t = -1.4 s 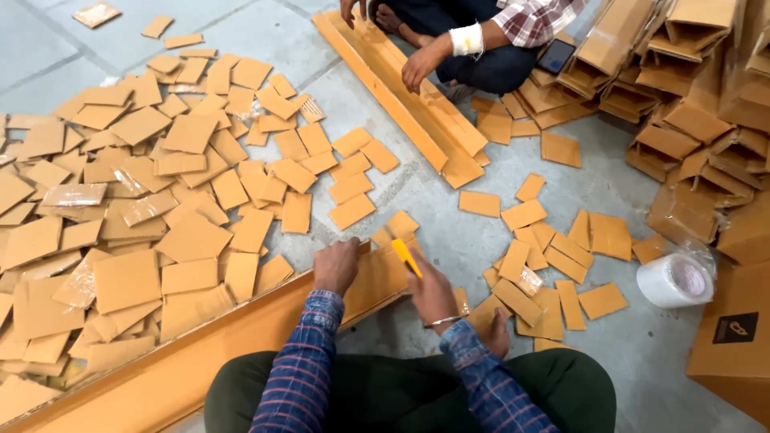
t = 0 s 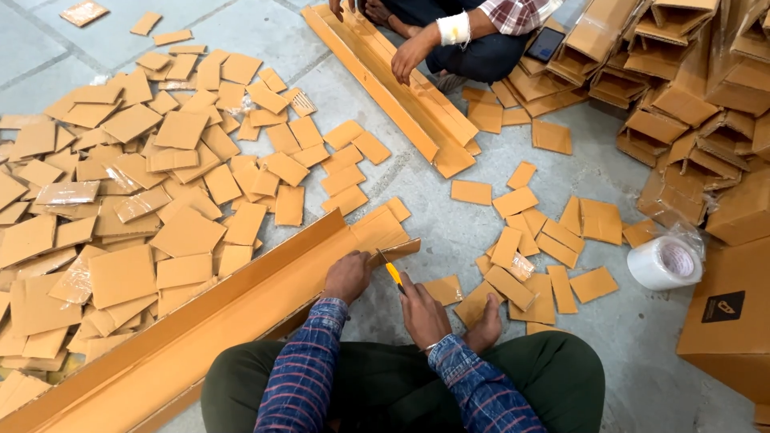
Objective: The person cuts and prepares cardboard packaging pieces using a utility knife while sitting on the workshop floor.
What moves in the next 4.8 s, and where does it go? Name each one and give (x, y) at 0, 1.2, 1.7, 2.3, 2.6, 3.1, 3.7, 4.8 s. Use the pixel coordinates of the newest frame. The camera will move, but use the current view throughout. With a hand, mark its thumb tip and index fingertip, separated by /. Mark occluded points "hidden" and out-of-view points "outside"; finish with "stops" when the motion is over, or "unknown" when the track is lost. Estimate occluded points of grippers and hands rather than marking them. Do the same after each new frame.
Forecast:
yellow utility knife: (393, 273) (386, 268) (388, 273) (417, 257) (441, 243) (470, 228) (416, 243) (404, 263)
long folded cardboard channel: (211, 325) (222, 320) (221, 317) (221, 324) (220, 327) (220, 327) (215, 333) (257, 333)
small rectangular cardboard offcut: (398, 250) (398, 250) (398, 250) (389, 249) (398, 247) (373, 223) (634, 369) (634, 369)
left hand: (369, 266)/(369, 259) (374, 266)/(369, 264) (365, 259)/(362, 257) (379, 259)/(362, 242) (383, 253)/(386, 243) (383, 234)/(375, 231) (360, 244)/(354, 230) (317, 262)/(315, 248)
right hand: (401, 298)/(404, 272) (396, 294)/(396, 270) (397, 298)/(397, 271) (414, 275)/(421, 251) (435, 259)/(446, 241) (460, 246)/(466, 230) (422, 256)/(428, 236) (407, 278)/(411, 258)

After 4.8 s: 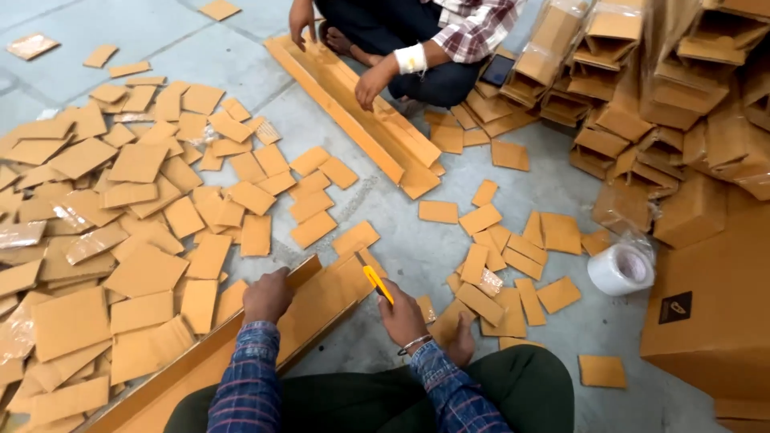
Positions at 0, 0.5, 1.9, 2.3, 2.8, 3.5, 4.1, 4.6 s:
yellow utility knife: (377, 283) (357, 279) (351, 282) (355, 291) (354, 284) (359, 290) (358, 291) (361, 300)
long folded cardboard channel: (229, 367) (187, 387) (197, 386) (197, 387) (168, 404) (171, 396) (161, 404) (156, 400)
left hand: (289, 288)/(287, 274) (291, 277)/(294, 273) (303, 295)/(305, 296) (305, 299)/(307, 300) (314, 294)/(306, 286) (312, 292)/(309, 287) stops
right hand: (381, 297)/(383, 277) (366, 300)/(366, 270) (362, 306)/(357, 278) (371, 319)/(364, 290) (360, 302)/(359, 284) (363, 304)/(373, 299) (369, 307)/(375, 304) (374, 316)/(378, 313)

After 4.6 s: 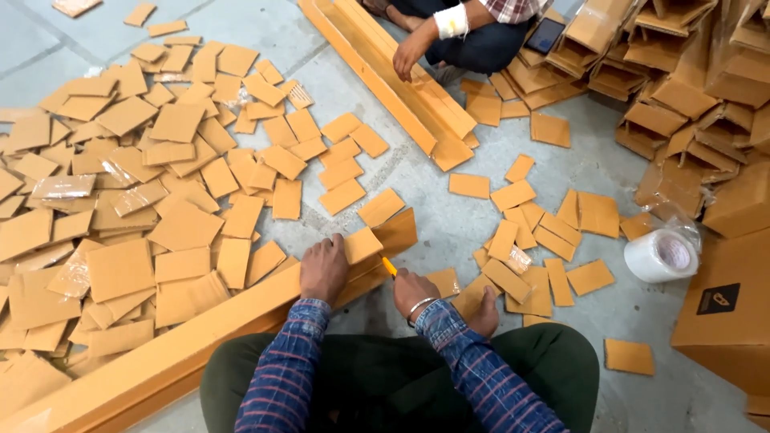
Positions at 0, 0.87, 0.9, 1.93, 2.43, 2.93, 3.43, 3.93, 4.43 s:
yellow utility knife: (389, 266) (433, 222) (434, 218) (446, 225) (466, 232) (442, 219) (418, 234) (409, 245) (388, 266)
long folded cardboard channel: (199, 340) (195, 344) (193, 346) (73, 244) (177, 281) (216, 294) (198, 323) (207, 327) (207, 333)
left hand: (339, 253)/(337, 245) (328, 251)/(327, 243) (329, 253)/(328, 245) (224, 134)/(217, 108) unknown
right hand: (400, 282)/(405, 280) (412, 243)/(427, 235) (411, 238)/(427, 227) (431, 230)/(428, 231) (457, 230)/(451, 230) (425, 232)/(431, 235) (404, 249)/(407, 249) (397, 258)/(400, 253) (392, 283)/(397, 274)

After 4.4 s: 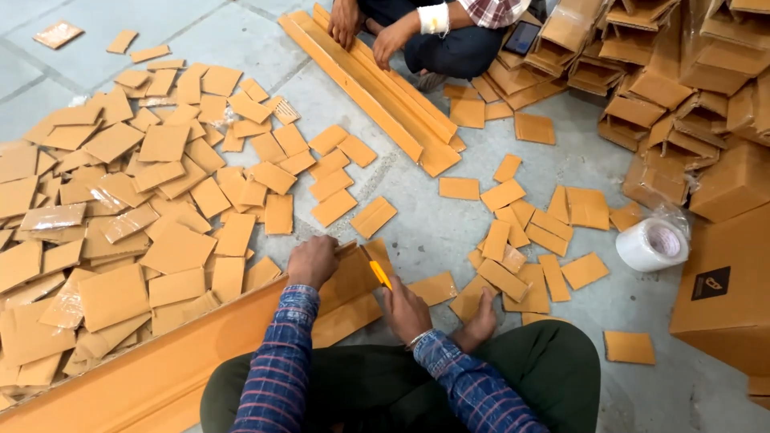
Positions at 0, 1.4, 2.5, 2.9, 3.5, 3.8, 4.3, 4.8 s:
yellow utility knife: (379, 273) (387, 302) (368, 271) (378, 286) (392, 313) (397, 300) (365, 268) (364, 257)
long folded cardboard channel: (199, 355) (198, 368) (190, 373) (197, 366) (193, 368) (191, 370) (183, 379) (184, 381)
left hand: (336, 254)/(334, 252) (325, 251)/(327, 250) (325, 253)/(327, 254) (329, 255)/(331, 255) (328, 256)/(331, 255) (320, 252)/(322, 252) (321, 253)/(322, 254) (326, 253)/(327, 255)
right hand: (385, 290)/(389, 280) (392, 318)/(395, 306) (373, 288)/(375, 270) (384, 304)/(387, 289) (398, 330)/(403, 318) (400, 319)/(402, 304) (365, 280)/(368, 272) (362, 266)/(365, 259)

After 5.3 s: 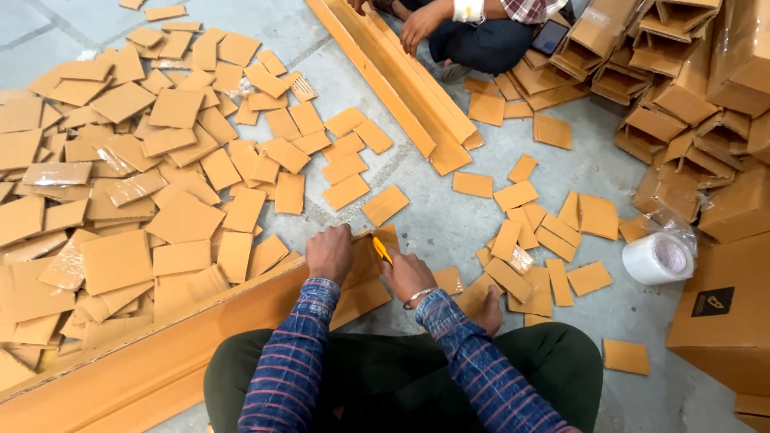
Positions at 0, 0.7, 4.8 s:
yellow utility knife: (381, 250) (384, 266) outside

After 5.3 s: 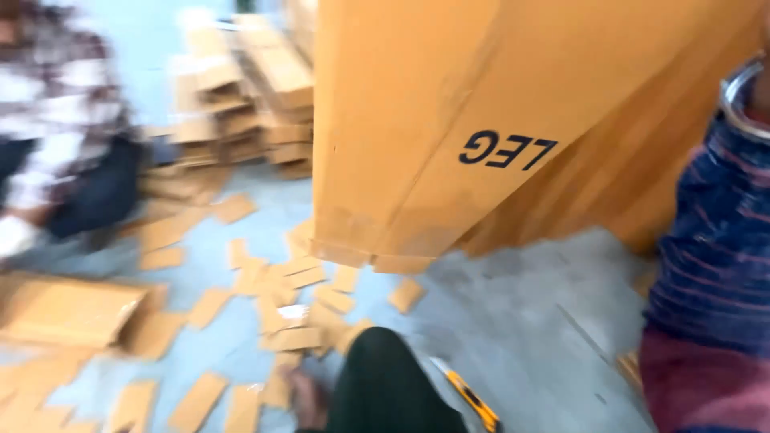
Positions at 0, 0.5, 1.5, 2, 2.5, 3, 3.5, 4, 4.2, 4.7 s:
flattened cardboard box marked LEG: (464, 197) (97, 202) outside outside outside outside outside hidden outside outside

